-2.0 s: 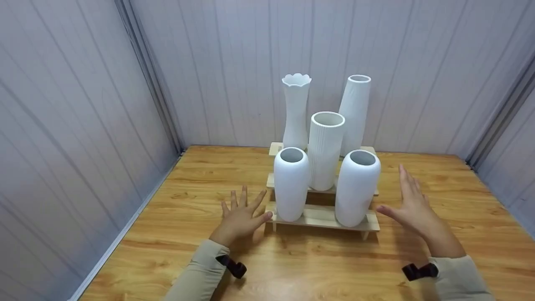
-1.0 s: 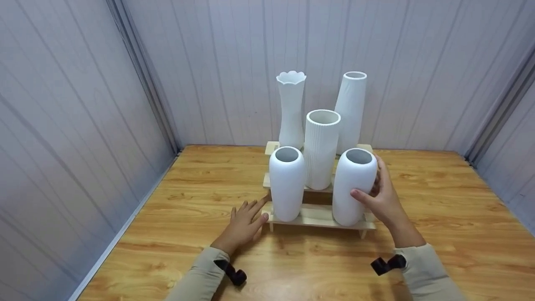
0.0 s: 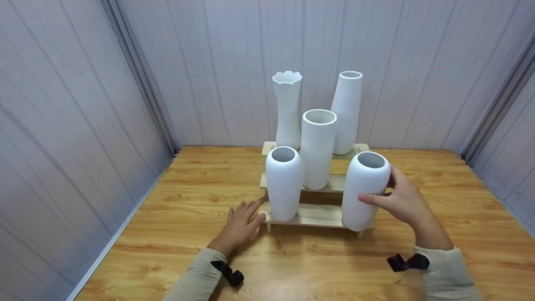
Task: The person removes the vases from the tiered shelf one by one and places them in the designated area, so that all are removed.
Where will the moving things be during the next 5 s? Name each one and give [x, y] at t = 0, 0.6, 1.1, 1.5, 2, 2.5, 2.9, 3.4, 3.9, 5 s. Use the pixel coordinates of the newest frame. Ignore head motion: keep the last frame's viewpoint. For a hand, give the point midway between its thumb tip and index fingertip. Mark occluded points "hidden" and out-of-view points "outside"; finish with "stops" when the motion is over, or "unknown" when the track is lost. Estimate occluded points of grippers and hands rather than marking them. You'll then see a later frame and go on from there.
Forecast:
smooth rounded white vase: [364, 191] [377, 191] [389, 188] [395, 187] [401, 187] [397, 189] [395, 190] [393, 186] [390, 179] [386, 172]
right hand: [364, 177] [378, 177] [390, 174] [396, 172] [403, 172] [398, 174] [396, 176] [395, 173] [388, 181] [377, 190]

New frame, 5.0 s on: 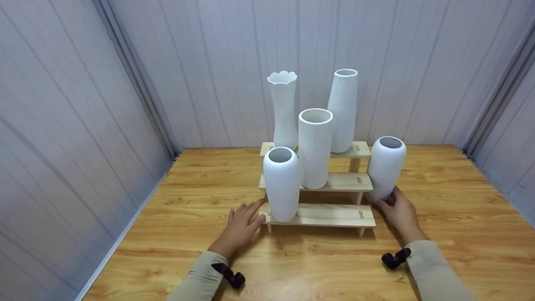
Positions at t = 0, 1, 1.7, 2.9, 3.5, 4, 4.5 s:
right hand: [377, 187] [399, 164] [381, 164] [317, 182] [304, 185] [296, 187] [291, 188]

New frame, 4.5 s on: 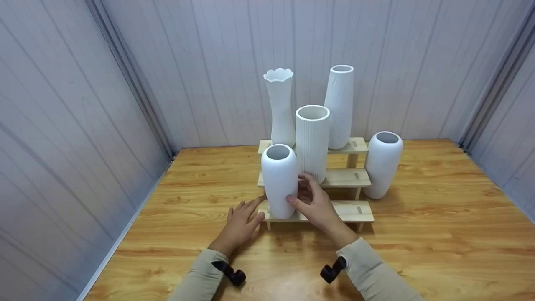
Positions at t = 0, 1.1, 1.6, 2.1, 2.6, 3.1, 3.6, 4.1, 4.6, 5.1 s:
right hand: [289, 185] [281, 185] stops

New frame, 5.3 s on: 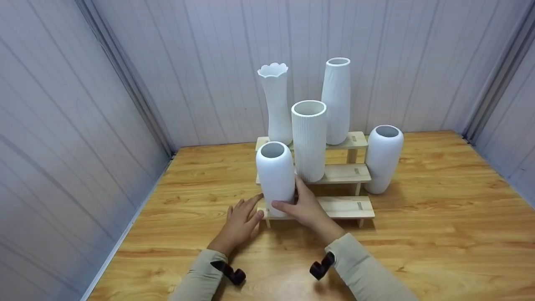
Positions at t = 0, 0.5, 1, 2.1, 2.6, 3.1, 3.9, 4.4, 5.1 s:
smooth rounded white vase: [276, 179] [276, 179] [276, 179] [275, 179] [281, 184] [308, 194] [362, 207] [382, 213] [408, 212]
right hand: [277, 185] [277, 186] [284, 183] [279, 181] [282, 184] [307, 193] [360, 207] [381, 212] [408, 211]

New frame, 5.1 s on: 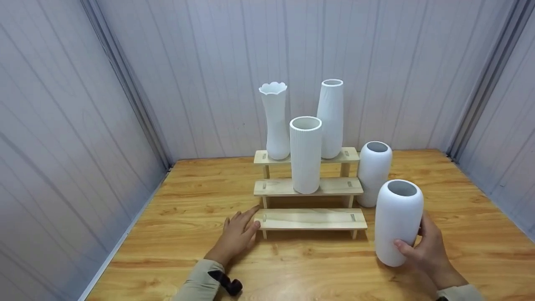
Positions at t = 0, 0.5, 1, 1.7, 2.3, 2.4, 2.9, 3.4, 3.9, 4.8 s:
smooth rounded white vase: [398, 222] [406, 212] [411, 200] [412, 188] [409, 183] [408, 182] [406, 176] stops
right hand: [398, 222] [407, 212] [411, 200] [412, 187] [409, 181] [409, 180] [408, 175] [407, 175] [407, 175] [413, 152]

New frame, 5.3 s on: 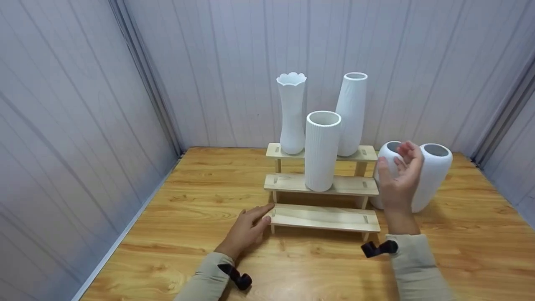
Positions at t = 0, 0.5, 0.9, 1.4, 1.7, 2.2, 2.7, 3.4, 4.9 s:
ribbed white cylindrical vase: [322, 150] [322, 150] [322, 150] [322, 150] [322, 150] [323, 152] [324, 156] [329, 156] [387, 171]
right hand: [392, 148] [350, 150] [329, 158] [320, 163] [319, 163] [319, 165] [320, 169] [325, 170] [378, 183]

